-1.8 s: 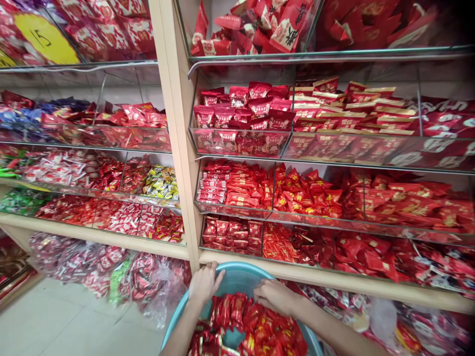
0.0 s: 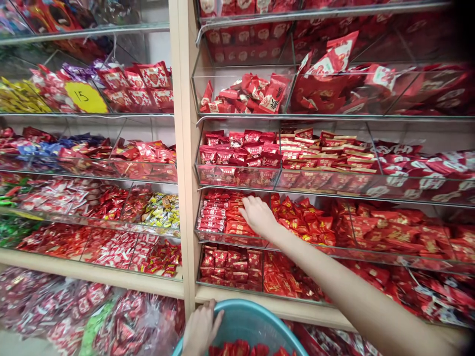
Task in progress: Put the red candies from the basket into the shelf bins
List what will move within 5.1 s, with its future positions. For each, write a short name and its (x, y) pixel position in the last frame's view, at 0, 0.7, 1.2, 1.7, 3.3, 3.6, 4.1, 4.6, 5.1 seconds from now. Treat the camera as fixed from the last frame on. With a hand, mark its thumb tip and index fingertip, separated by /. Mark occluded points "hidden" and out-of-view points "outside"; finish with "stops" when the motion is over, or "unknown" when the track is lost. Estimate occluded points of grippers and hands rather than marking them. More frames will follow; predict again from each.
right hand: (241, 208)/(244, 205) (236, 196)/(246, 199) (238, 195)/(246, 200) (244, 228)/(243, 215) unknown

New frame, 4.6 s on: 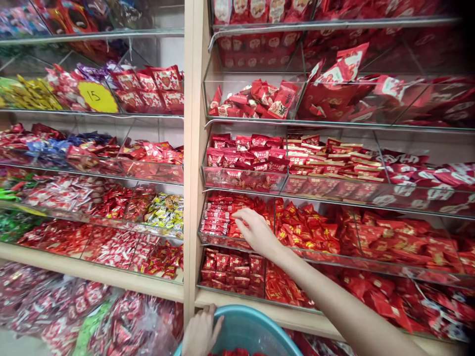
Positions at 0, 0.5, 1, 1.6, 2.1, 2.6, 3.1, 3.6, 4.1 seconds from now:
small red wrapped candy: hidden hidden hidden hidden (249, 320) (254, 352) hidden hidden hidden
right hand: (237, 220)/(231, 219) (221, 200)/(217, 197) (222, 200)/(220, 200) (233, 208)/(230, 205) (255, 320)/(252, 323) (249, 341)/(258, 355) (246, 317)/(245, 321) (233, 204)/(229, 199) (230, 200)/(225, 192)

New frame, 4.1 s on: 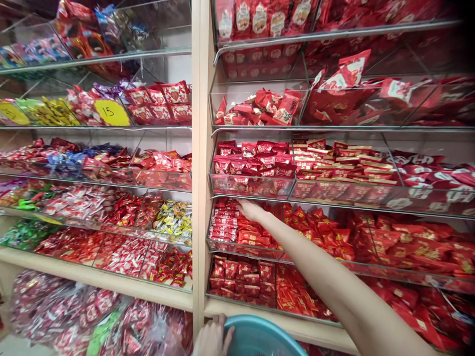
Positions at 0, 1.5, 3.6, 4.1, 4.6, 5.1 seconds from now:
right hand: (238, 206)/(232, 197) outside/(267, 351) (270, 333)/(259, 317) (222, 214)/(226, 205) (210, 216)/(217, 202) (215, 217)/(218, 202)

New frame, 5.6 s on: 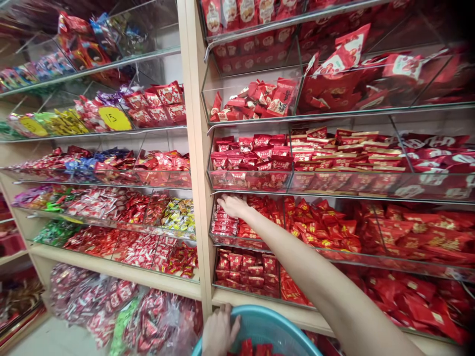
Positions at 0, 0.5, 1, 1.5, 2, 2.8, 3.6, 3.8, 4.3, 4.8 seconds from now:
small red wrapped candy: hidden (235, 200) (262, 316) hidden hidden hidden hidden hidden hidden hidden
right hand: (218, 199)/(221, 200) (231, 202)/(234, 197) (269, 332)/(261, 308) outside/(257, 352) outside outside outside outside outside outside

